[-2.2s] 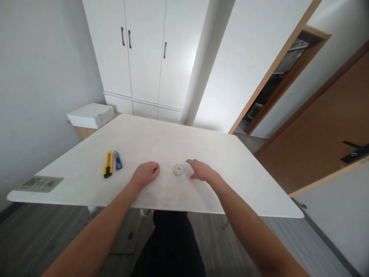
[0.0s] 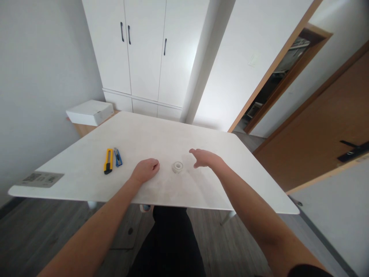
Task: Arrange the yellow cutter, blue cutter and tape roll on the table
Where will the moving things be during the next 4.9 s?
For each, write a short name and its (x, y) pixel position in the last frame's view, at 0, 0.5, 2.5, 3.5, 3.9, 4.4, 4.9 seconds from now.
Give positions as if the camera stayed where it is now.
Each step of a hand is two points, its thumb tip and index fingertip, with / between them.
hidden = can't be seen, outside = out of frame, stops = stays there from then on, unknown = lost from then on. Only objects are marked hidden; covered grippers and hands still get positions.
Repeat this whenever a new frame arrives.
yellow cutter: (108, 161) (108, 161) (122, 152) (210, 170) stops
blue cutter: (118, 157) (118, 157) (118, 157) (118, 157) (118, 157) (133, 149) (219, 178)
clear tape roll stack: (178, 166) (176, 168) (209, 160) stops
right hand: (194, 168)/(188, 153) (181, 172)/(175, 166) (136, 158)/(137, 155) (216, 170)/(213, 164) (133, 153)/(133, 155) (141, 154)/(142, 152) (223, 182)/(220, 178)

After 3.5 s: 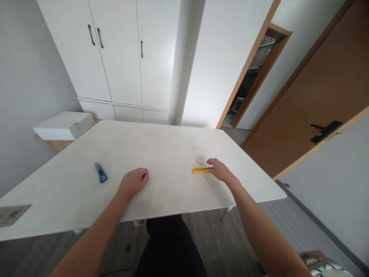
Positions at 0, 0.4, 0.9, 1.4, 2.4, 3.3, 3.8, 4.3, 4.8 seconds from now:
blue cutter: (101, 172) (101, 172) (117, 161) (212, 177) stops
right hand: (208, 169)/(205, 163) (117, 166)/(118, 168) (127, 165)/(128, 163) (216, 180)/(213, 176) (162, 170)/(163, 171) stops

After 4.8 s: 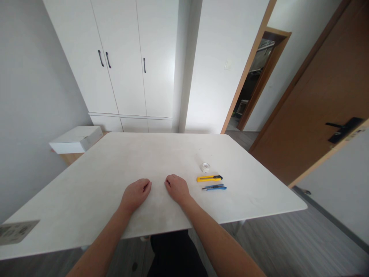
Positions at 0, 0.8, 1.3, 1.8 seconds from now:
blue cutter: (214, 187) (214, 187) (212, 187) (208, 179)
right hand: (166, 181)/(167, 183) (167, 183)/(166, 184) (216, 190)/(211, 187) (213, 180)/(208, 178)

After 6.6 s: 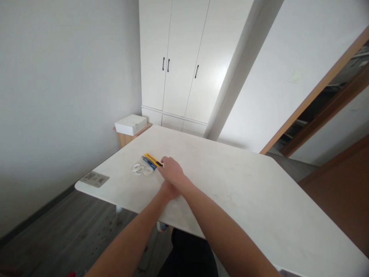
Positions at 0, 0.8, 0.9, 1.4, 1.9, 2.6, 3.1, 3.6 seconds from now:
right hand: (160, 167)/(162, 162) (240, 199)/(237, 200) stops

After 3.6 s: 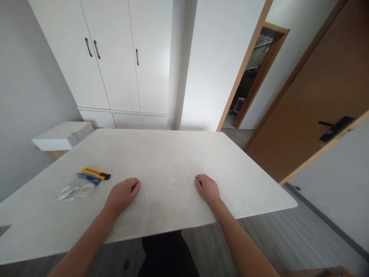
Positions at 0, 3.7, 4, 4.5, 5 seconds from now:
clear tape roll stack: (75, 192) (97, 181) (165, 175) (168, 182) (167, 182)
right hand: (197, 179)/(196, 180) (101, 183)/(99, 177) (169, 177)/(163, 173) (175, 194)/(170, 175) (180, 192)/(174, 176)

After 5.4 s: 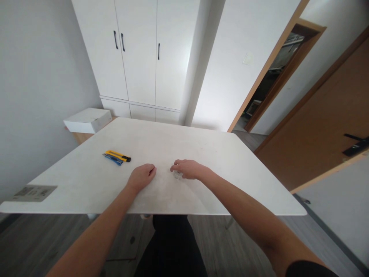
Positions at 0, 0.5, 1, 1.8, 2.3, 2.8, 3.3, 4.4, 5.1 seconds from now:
clear tape roll stack: (178, 173) (177, 173) (175, 174) (176, 173) (177, 173) (176, 173) (180, 172) (194, 166) (209, 163)
right hand: (183, 175)/(171, 172) (182, 175)/(173, 172) (178, 178)/(172, 173) (180, 176)/(174, 173) (178, 177)/(174, 171) (178, 177)/(173, 171) (210, 191)/(208, 178) (197, 171)/(192, 164) (212, 170)/(210, 156)

